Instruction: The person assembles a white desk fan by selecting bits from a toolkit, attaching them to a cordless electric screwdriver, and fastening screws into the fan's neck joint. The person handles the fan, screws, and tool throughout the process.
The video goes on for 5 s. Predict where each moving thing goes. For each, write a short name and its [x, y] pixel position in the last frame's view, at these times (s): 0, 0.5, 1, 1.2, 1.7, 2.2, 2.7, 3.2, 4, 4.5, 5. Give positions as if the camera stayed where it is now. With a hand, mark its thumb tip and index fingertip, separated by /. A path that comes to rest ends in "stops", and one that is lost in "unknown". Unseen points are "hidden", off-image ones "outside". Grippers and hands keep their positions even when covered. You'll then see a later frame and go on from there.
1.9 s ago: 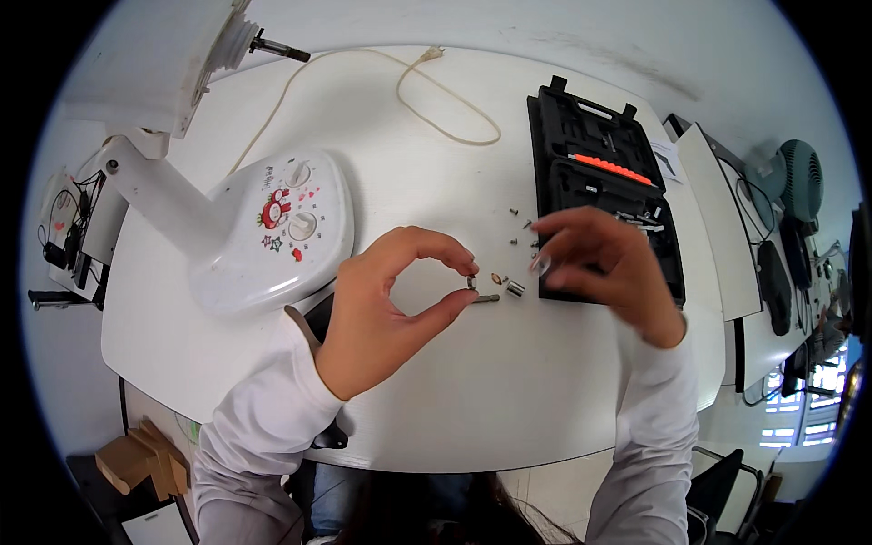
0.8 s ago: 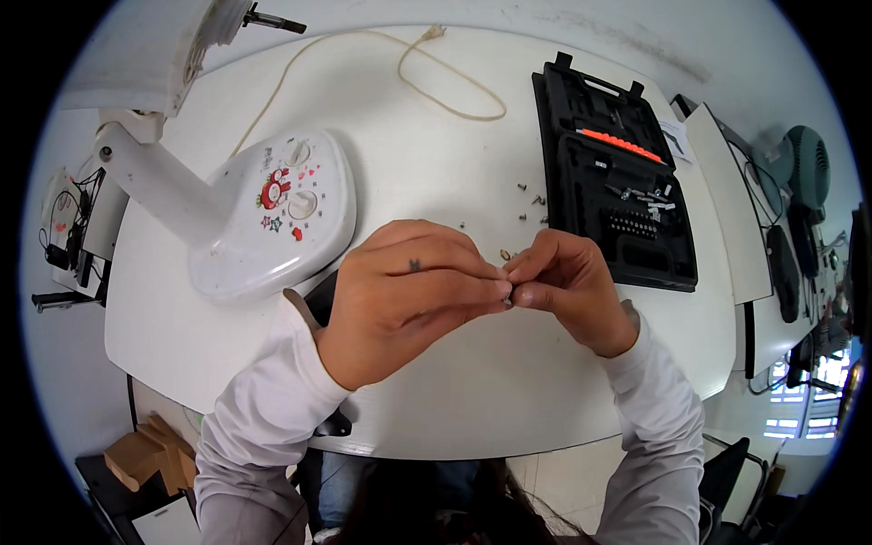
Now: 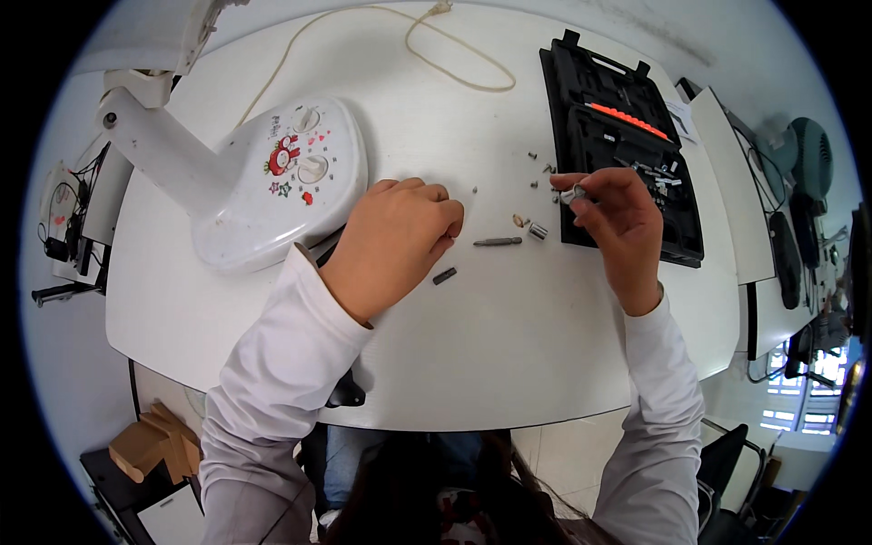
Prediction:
small metal nut: hidden [503, 230] [508, 237] hidden hidden hidden hidden hidden [481, 216] [478, 219] hidden
chrome socket: [574, 193] [518, 234] [513, 239] [512, 242] [519, 254] [519, 262] [521, 270] [517, 273] [658, 164] hidden hidden
left hand: [441, 237]/[443, 231] [488, 240]/[502, 205] [489, 245]/[507, 221] [487, 244]/[504, 230] [487, 249]/[513, 248] [488, 259]/[511, 256] [484, 268]/[508, 269] [485, 272]/[509, 265] [470, 226]/[479, 206] [474, 232]/[488, 206] [442, 234]/[454, 226]
right hand: [573, 202]/[581, 185] [519, 247]/[522, 211] [510, 253]/[519, 206] [509, 257]/[517, 211] [516, 271]/[535, 218] [521, 279]/[535, 226] [513, 286]/[533, 232] [514, 287]/[520, 239] [658, 167]/[656, 152] [555, 238]/[557, 215] [543, 239]/[537, 220]

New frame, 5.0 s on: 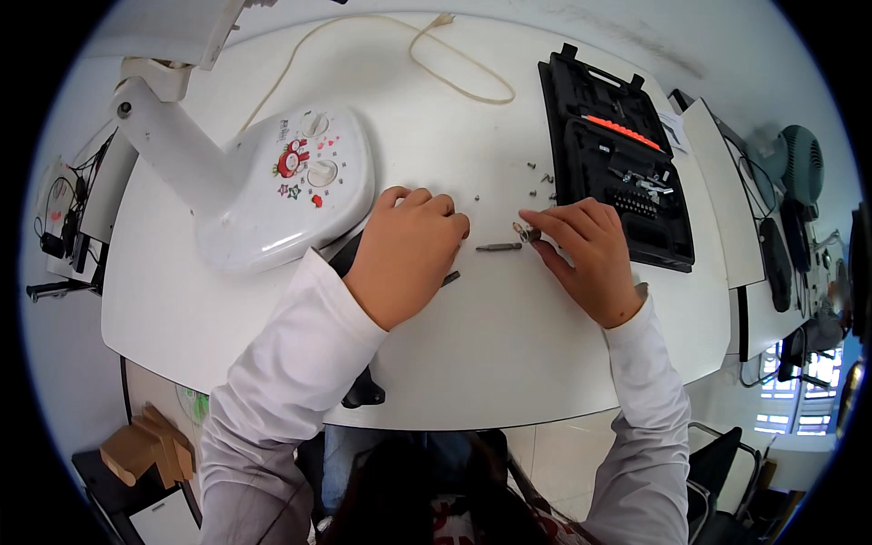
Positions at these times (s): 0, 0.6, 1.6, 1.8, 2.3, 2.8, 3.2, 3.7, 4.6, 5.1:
chrome socket: [531, 234] [603, 224] [542, 226] [524, 243] [506, 263] [505, 263] [527, 241] [525, 251] [540, 239] [531, 246]
short dark socket adapter bit: [450, 278] [450, 278] [450, 278] [450, 278] [473, 261] [480, 261] [497, 230] [510, 245] [509, 238] [516, 247]
left hand: [445, 239]/[456, 232] [449, 216]/[474, 196] [462, 282]/[456, 253] [441, 290]/[432, 271] [456, 268]/[454, 255] [465, 259]/[471, 251] [485, 244]/[497, 219] [495, 257]/[502, 235] [494, 252]/[500, 229] [496, 261]/[497, 247]
right hand: [541, 244]/[536, 227] [584, 226]/[595, 205] [543, 234]/[534, 215] [528, 251]/[521, 235] [512, 272]/[506, 254] [513, 272]/[510, 253] [525, 257]/[525, 232] [523, 265]/[529, 238] [535, 251]/[535, 227] [530, 260]/[529, 229]

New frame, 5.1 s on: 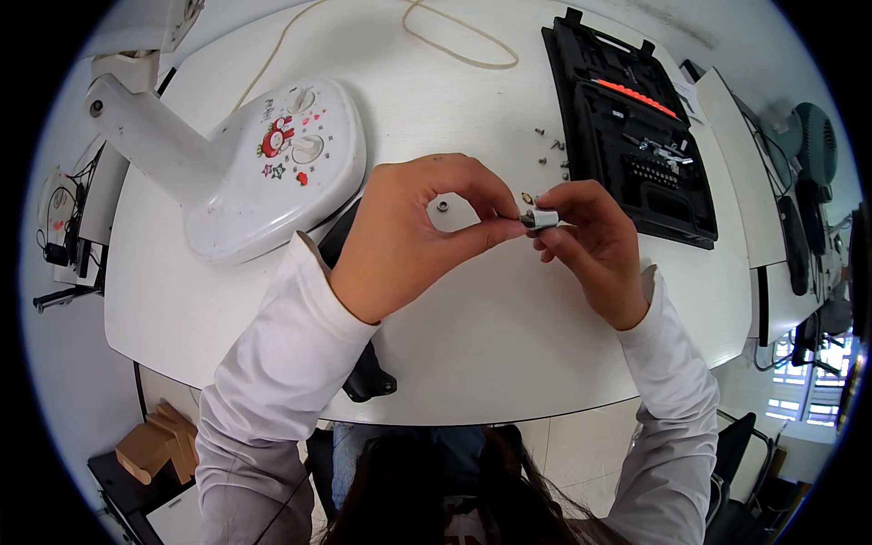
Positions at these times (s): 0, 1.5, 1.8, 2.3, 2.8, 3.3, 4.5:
black cordless screwdriver: [335, 243] [335, 243] [335, 243] [335, 243] [335, 243] [335, 243] [373, 274]
chrome socket: [544, 218] [543, 231] [541, 241] [540, 232] [537, 244] [538, 249] [503, 244]
short dark socket adapter bit: [526, 218] [527, 226] [523, 236] [526, 230] [522, 239] [519, 247] [483, 249]
left hand: [504, 236]/[504, 219] [496, 238]/[511, 221] [496, 242]/[507, 231] [493, 237]/[504, 224] [507, 249]/[489, 244] [508, 262]/[486, 244] [373, 318]/[375, 240]
right hand: [542, 235]/[541, 200] [535, 250]/[542, 218] [533, 254]/[540, 230] [530, 248]/[532, 228] [526, 261]/[531, 230] [523, 266]/[531, 234] [499, 261]/[496, 232]

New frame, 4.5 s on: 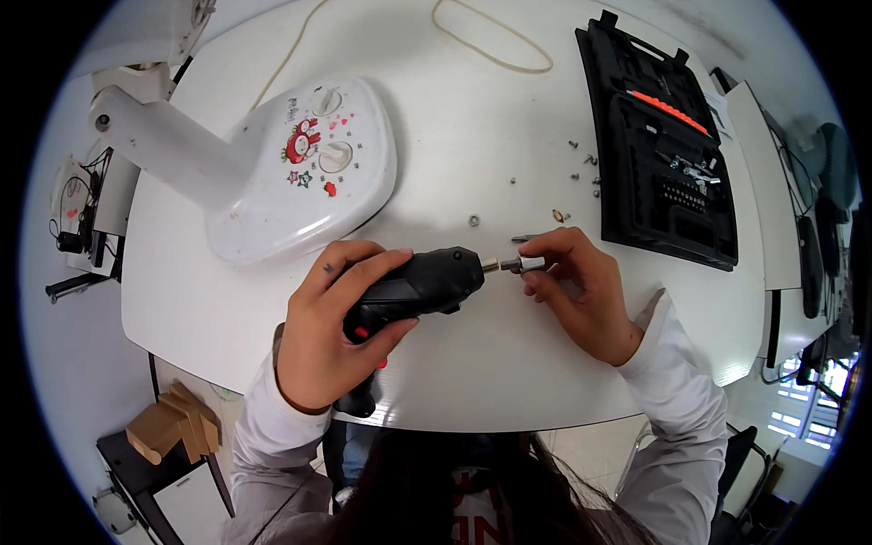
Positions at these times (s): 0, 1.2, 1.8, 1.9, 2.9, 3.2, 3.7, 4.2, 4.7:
white desk fan: [213, 170] [213, 170] [213, 170] [213, 170] [213, 170] [213, 170] [213, 170] [213, 170] [199, 136]
black cordless screwdriver: [402, 290] [392, 338] [388, 328] [387, 327] [388, 323] [321, 333] [161, 310] [169, 287] hidden
small metal nut: [474, 221] [474, 221] [474, 221] [474, 221] [474, 221] [474, 221] [453, 232] [431, 243] [411, 254]
chrome socket: [531, 262] [511, 337] [519, 312] [521, 307] [531, 280] [485, 248] [207, 205] [212, 188] hidden
left hand: [399, 329]/[406, 256] [397, 377]/[417, 307] [411, 366]/[418, 296] [409, 364]/[415, 294] [422, 352]/[421, 284] [372, 350]/[357, 277] [198, 286]/[180, 267] [199, 250]/[177, 234] [129, 90]/[155, 47]
right hand: [526, 278]/[525, 249] [523, 334]/[514, 322] [509, 322]/[509, 300] [508, 320]/[509, 298] [522, 301]/[518, 252] [525, 239]/[516, 216] [494, 214]/[493, 206] [419, 239]/[420, 228] [406, 261]/[397, 234]

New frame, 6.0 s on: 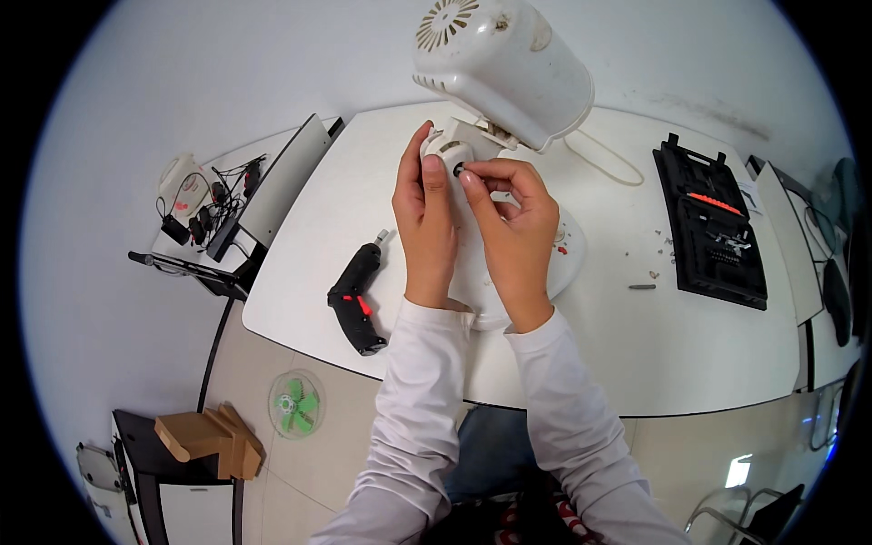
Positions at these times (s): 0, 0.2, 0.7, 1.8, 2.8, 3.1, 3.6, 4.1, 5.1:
right hand: [467, 176]/[471, 171] [463, 174]/[470, 170] [464, 175]/[470, 169] [457, 231]/[458, 176] [481, 227]/[469, 171] [474, 192]/[473, 169] [469, 175]/[476, 169] [465, 171]/[474, 168] [452, 222]/[459, 168]

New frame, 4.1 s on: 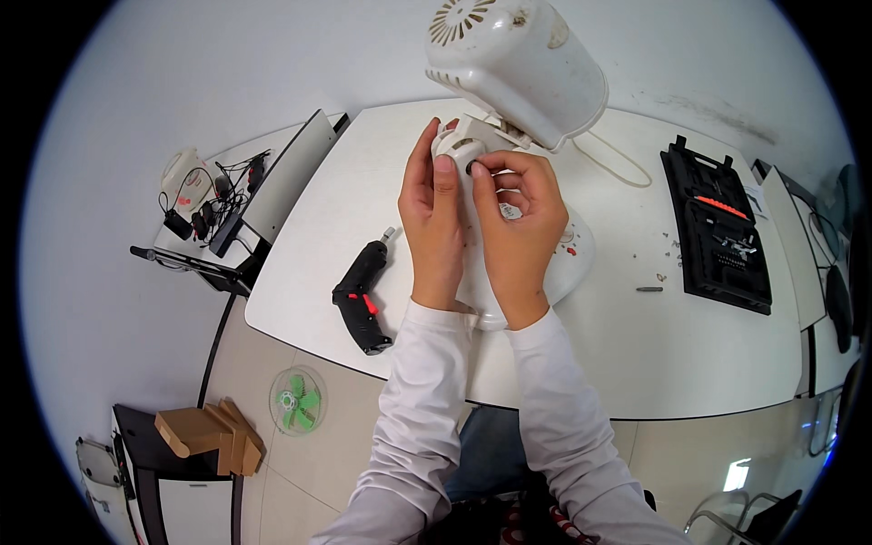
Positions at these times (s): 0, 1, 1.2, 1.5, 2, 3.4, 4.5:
white desk fan: [469, 202] [466, 201] [475, 200] [507, 213] [558, 239] [614, 238] [612, 237]
left hand: [436, 152]/[438, 125] [443, 152]/[438, 127] [452, 152]/[445, 128] [495, 170]/[459, 145] [551, 251]/[502, 183] [594, 208]/[590, 180] [581, 235]/[584, 200]
right hand: [476, 169]/[485, 166] [461, 221]/[470, 166] [471, 225]/[480, 169] [496, 244]/[516, 180] [559, 253]/[591, 184] [622, 251]/[636, 174] [620, 248]/[634, 174]

